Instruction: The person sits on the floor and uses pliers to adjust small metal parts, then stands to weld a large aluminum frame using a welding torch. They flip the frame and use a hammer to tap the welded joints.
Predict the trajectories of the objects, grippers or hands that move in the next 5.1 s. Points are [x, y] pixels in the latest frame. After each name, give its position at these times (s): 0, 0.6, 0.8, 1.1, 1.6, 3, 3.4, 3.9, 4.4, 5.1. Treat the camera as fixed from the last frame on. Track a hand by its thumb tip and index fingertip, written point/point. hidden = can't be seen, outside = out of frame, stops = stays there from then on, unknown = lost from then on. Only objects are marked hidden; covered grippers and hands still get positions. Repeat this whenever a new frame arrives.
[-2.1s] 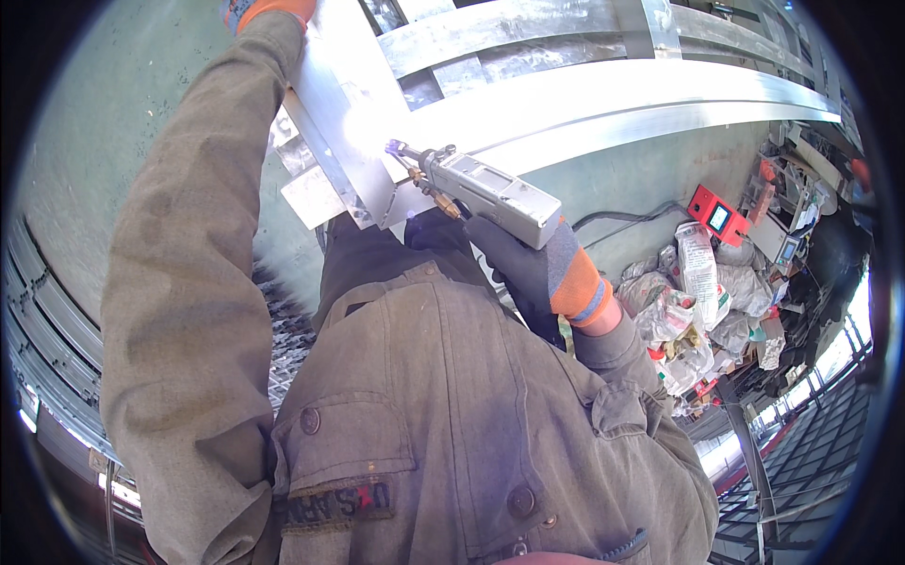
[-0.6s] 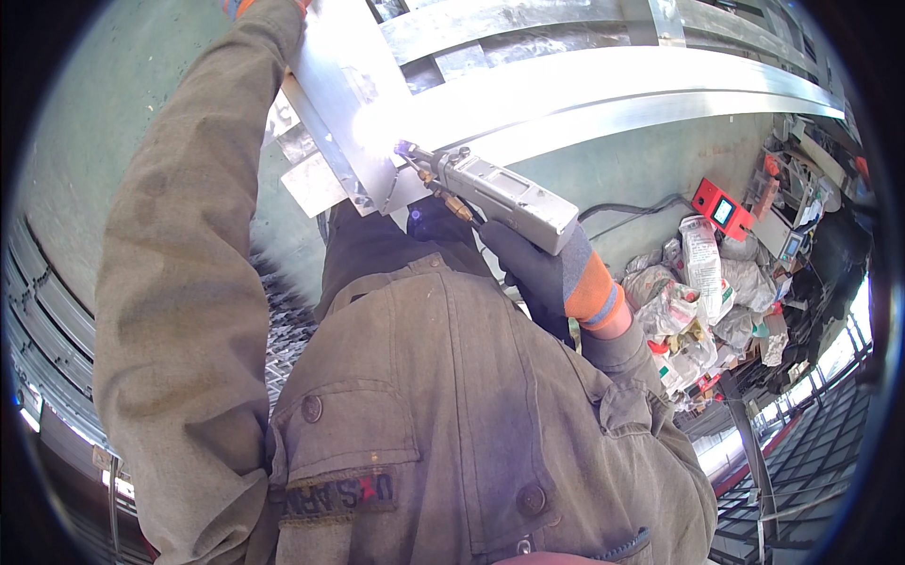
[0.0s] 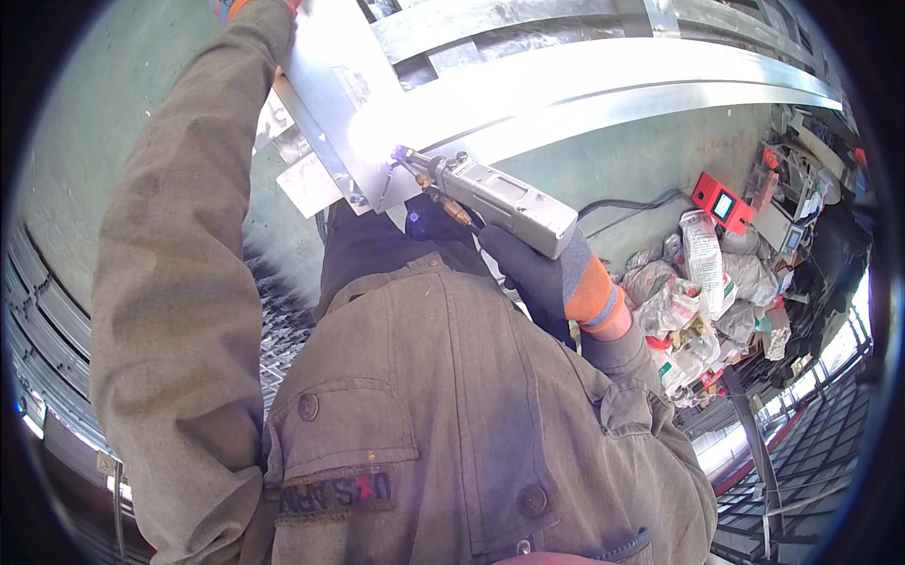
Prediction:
silver handheld welding torch: [502, 201] [505, 208] [506, 208] [507, 212] [515, 196] [669, 225] [663, 227] [597, 220] [595, 209] [600, 230]
right hand: [487, 243]/[478, 209] [492, 252]/[482, 218] [496, 255]/[486, 219] [499, 252]/[485, 217] [502, 235]/[492, 196] [644, 241]/[637, 215] [632, 240]/[623, 227] [568, 248]/[563, 244] [559, 249]/[556, 245] [559, 252]/[572, 241]

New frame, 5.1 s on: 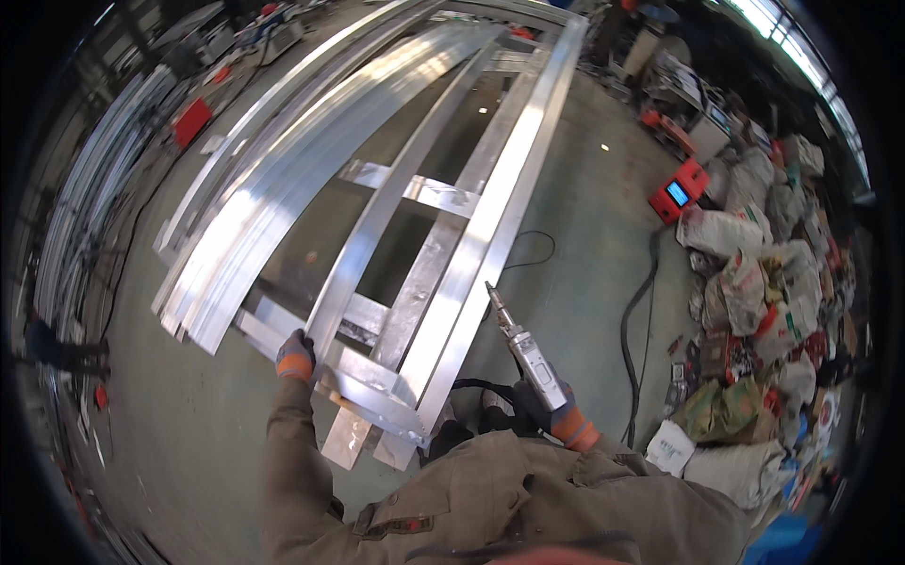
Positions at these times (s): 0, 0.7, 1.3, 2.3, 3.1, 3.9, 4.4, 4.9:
silver handheld welding torch: [530, 360] [538, 370] [533, 371] [538, 370] [538, 364] [552, 364] [552, 370] [544, 368]
long ribbed aluminum slat: [387, 191] [408, 171] [445, 171] [463, 169] [472, 171] [409, 272] [406, 292] [410, 289]
left hand: [308, 338]/[303, 332] [344, 334]/[312, 312] [371, 347]/[341, 322] [411, 306]/[373, 284] [423, 307]/[384, 284] [420, 303]/[381, 277] [420, 302]/[381, 275] [425, 309]/[386, 280]

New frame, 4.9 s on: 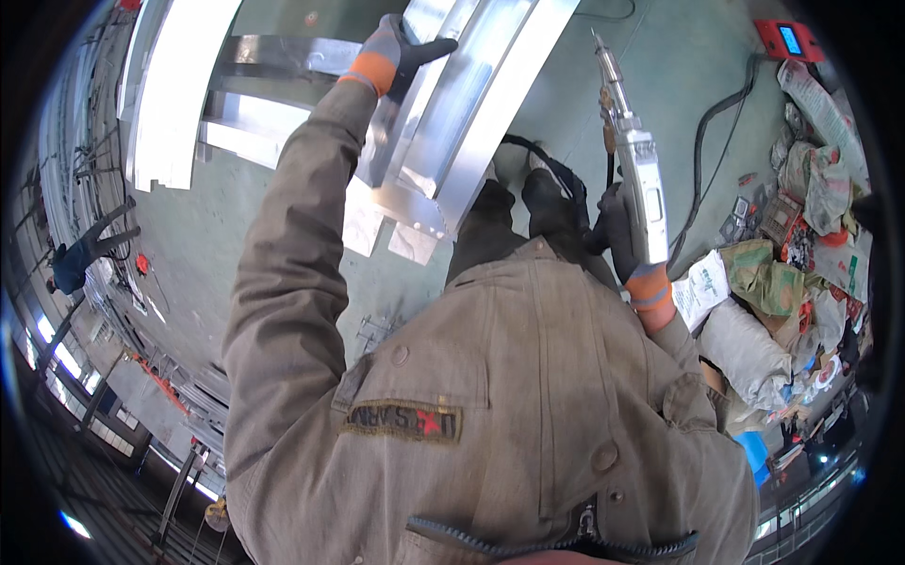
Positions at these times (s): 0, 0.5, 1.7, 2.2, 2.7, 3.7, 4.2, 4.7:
silver handheld welding torch: [641, 177] [631, 170] [649, 113] [617, 15] outside outside outside outside
long ribbed aluminum slat: [433, 28] [433, 25] outside outside outside outside outside outside
left hand: [456, 53]/[396, 21] [453, 49]/[397, 21] [476, 51]/[427, 45] [456, 66]/[400, 45] [477, 69]/[431, 59] [505, 41]/[453, 30] [489, 42]/[447, 23] [501, 35]/[446, 19]
right hand: [604, 207]/[608, 195] [598, 202]/[603, 188] [614, 175]/[605, 164] [607, 52]/[602, 46] outside outside outside outside

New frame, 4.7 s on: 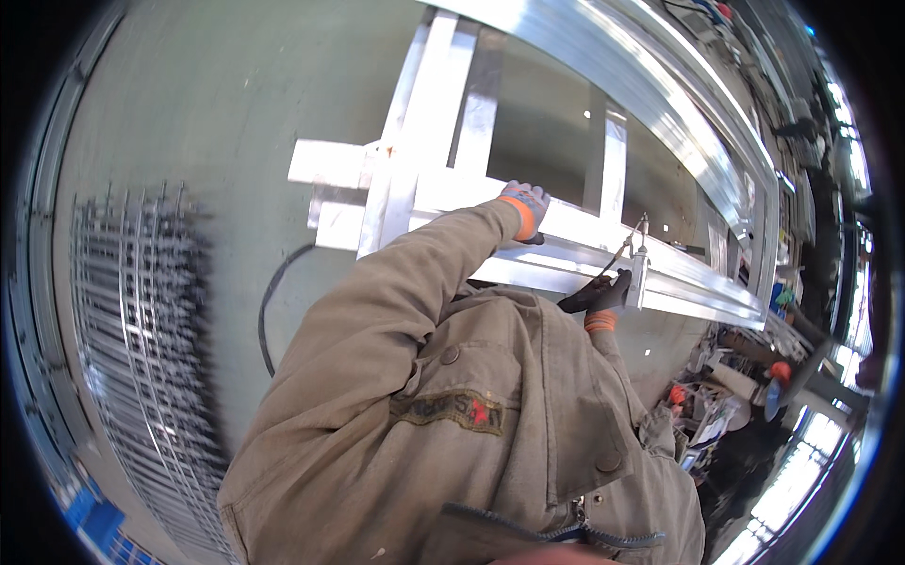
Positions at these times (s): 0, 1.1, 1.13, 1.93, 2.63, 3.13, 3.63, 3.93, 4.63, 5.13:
silver handheld welding torch: [638, 273] [614, 284] [615, 284] [602, 282] [641, 279] [648, 230] [522, 131] [353, 106] [382, 122] hidden
long ribbed aluminum slat: [587, 230] [642, 245] [642, 245] [641, 248] [593, 239] [587, 237] stops
left hand: [539, 240]/[539, 201] [512, 228]/[518, 182] [512, 230]/[518, 184] [505, 231]/[521, 193] [543, 242]/[552, 203] [543, 241]/[557, 205] [476, 260]/[456, 215] [350, 217]/[335, 206] [373, 172]/[371, 182] [380, 155]/[386, 166]
right hand: [620, 273]/[617, 269] [604, 276]/[591, 276] [605, 275]/[591, 275] [590, 272]/[580, 270] [632, 275]/[614, 275] [641, 231]/[620, 232] [510, 138]/[491, 142] [450, 156]/[441, 148] [510, 232]/[502, 234] [517, 258]/[505, 258]

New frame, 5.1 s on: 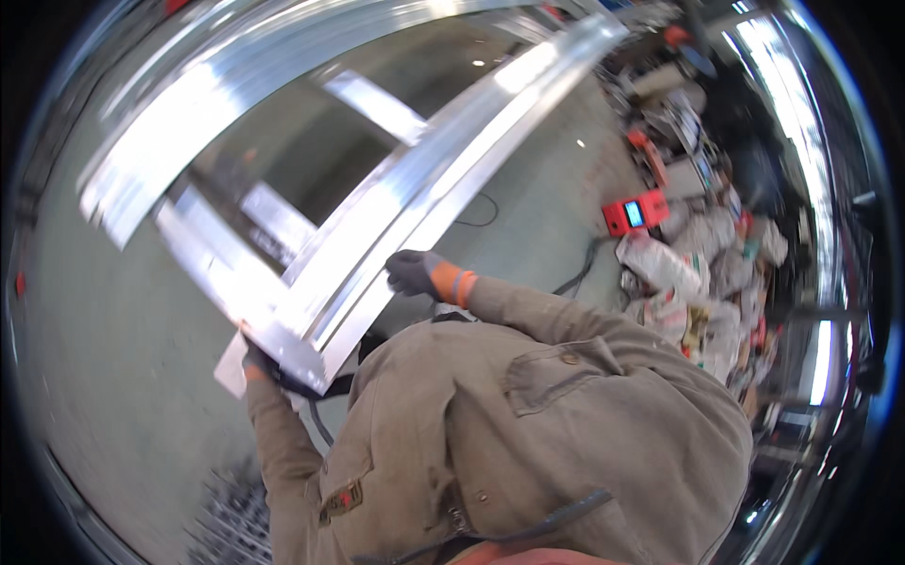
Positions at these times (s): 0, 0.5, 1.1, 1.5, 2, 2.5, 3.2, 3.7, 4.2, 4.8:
left hand: [255, 317]/[267, 313] [255, 339]/[258, 348] [365, 167]/[330, 156] [503, 111]/[488, 77] [522, 75]/[504, 51] [551, 74]/[538, 54] [565, 73]/[555, 57] [595, 190]/[584, 200] [617, 239]/[607, 244] [606, 249]/[602, 252]
right hand: [387, 263]/[385, 269] [514, 276]/[516, 285] [547, 297]/[546, 307] [585, 252]/[575, 264] [557, 275]/[544, 286] [570, 231]/[560, 237] [593, 219]/[592, 222] [633, 197]/[629, 199] [611, 157]/[608, 158] [622, 161]/[620, 161]

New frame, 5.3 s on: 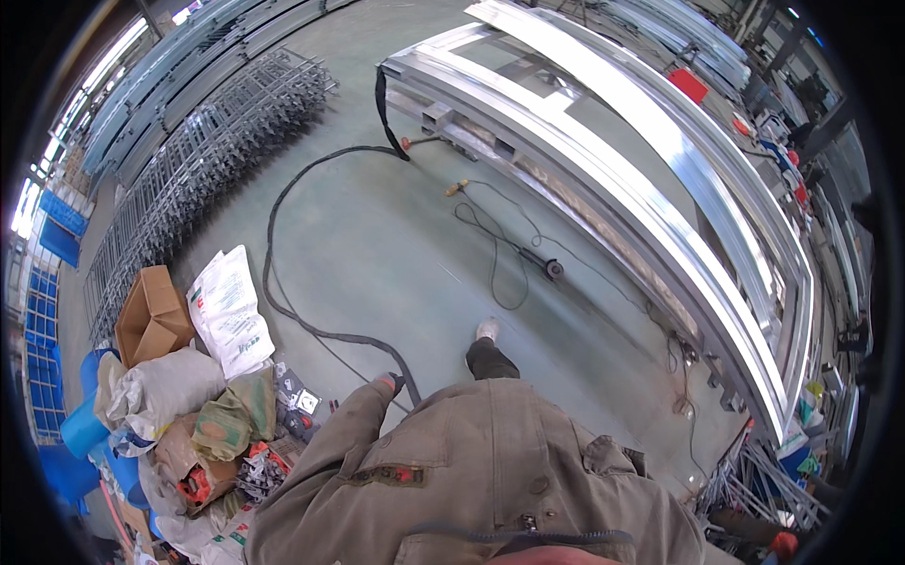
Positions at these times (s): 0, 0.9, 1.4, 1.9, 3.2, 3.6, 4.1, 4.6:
red-headed hammer with wooden handle: [414, 143] [414, 143] [414, 143] [414, 143] [359, 140] [327, 108] [361, 102] [441, 162]
left hand: [404, 381]/[399, 380] [356, 323]/[358, 332] [301, 205]/[302, 214] [309, 166]/[304, 174] [308, 139]/[304, 145] [315, 121]/[313, 130] [370, 92]/[361, 103] [459, 147]/[448, 156]
right hand: [554, 408]/[556, 412] [413, 201]/[418, 205] [362, 160]/[369, 168] [370, 155]/[375, 163] [350, 156]/[352, 159] [309, 111]/[311, 123] [356, 136]/[369, 141] [421, 196]/[432, 204]

